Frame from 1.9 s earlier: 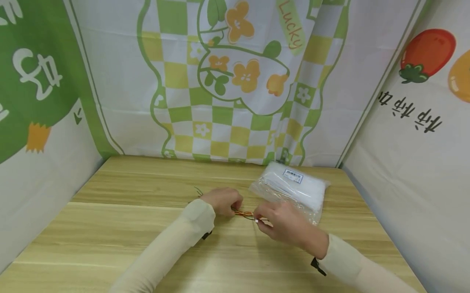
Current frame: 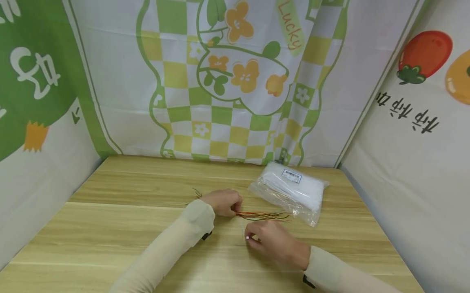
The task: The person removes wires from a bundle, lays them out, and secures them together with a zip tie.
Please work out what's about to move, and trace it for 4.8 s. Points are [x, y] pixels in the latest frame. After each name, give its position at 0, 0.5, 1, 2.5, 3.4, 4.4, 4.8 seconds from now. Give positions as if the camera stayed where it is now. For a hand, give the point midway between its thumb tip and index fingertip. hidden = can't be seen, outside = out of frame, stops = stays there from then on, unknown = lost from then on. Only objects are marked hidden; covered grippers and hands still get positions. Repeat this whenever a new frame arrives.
white zip tie: [243, 227] [240, 220] [238, 206] [240, 208] [240, 207] [243, 206] [245, 206]
left hand: [228, 211] [229, 208] [221, 197] [231, 194] [232, 196] [239, 193] [238, 195]
right hand: [241, 236] [238, 234] [236, 228] [236, 228] [234, 205] [236, 193] [238, 192]

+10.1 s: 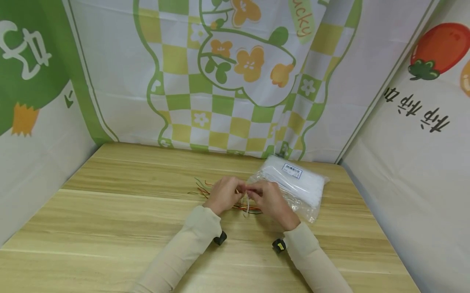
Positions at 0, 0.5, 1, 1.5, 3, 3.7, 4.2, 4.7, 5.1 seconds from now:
white zip tie: [248, 203] [248, 202] [246, 204] [246, 204] [245, 193] [247, 202] [249, 193] [247, 196] [252, 193]
left hand: [239, 192] [239, 193] [244, 192] [244, 191] [240, 198] [243, 199] [241, 202] stops
right hand: [239, 190] [239, 190] [241, 189] [242, 188] [245, 181] [244, 190] [248, 179] [242, 194] [249, 184]

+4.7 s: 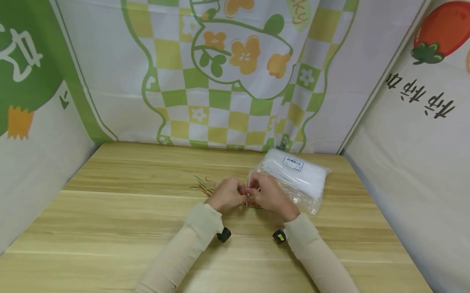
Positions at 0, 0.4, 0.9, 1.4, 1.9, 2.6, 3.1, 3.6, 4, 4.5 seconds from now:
bundle of colored wires: [248, 204] [250, 202] [250, 198] [248, 193] [245, 192] [237, 197] [233, 196] [229, 196] [224, 194] [221, 200]
white zip tie: [248, 191] [252, 188] [254, 186] [252, 177] [245, 187] [240, 192] [239, 193] [239, 192] [232, 190] [230, 189]
left hand: [242, 197] [243, 199] [244, 201] [242, 196] [236, 195] [216, 199] [199, 198] [187, 201] stops
right hand: [242, 189] [248, 179] [250, 175] [244, 192] [246, 196] [248, 201] [255, 199] [258, 199] [254, 197] [247, 196]

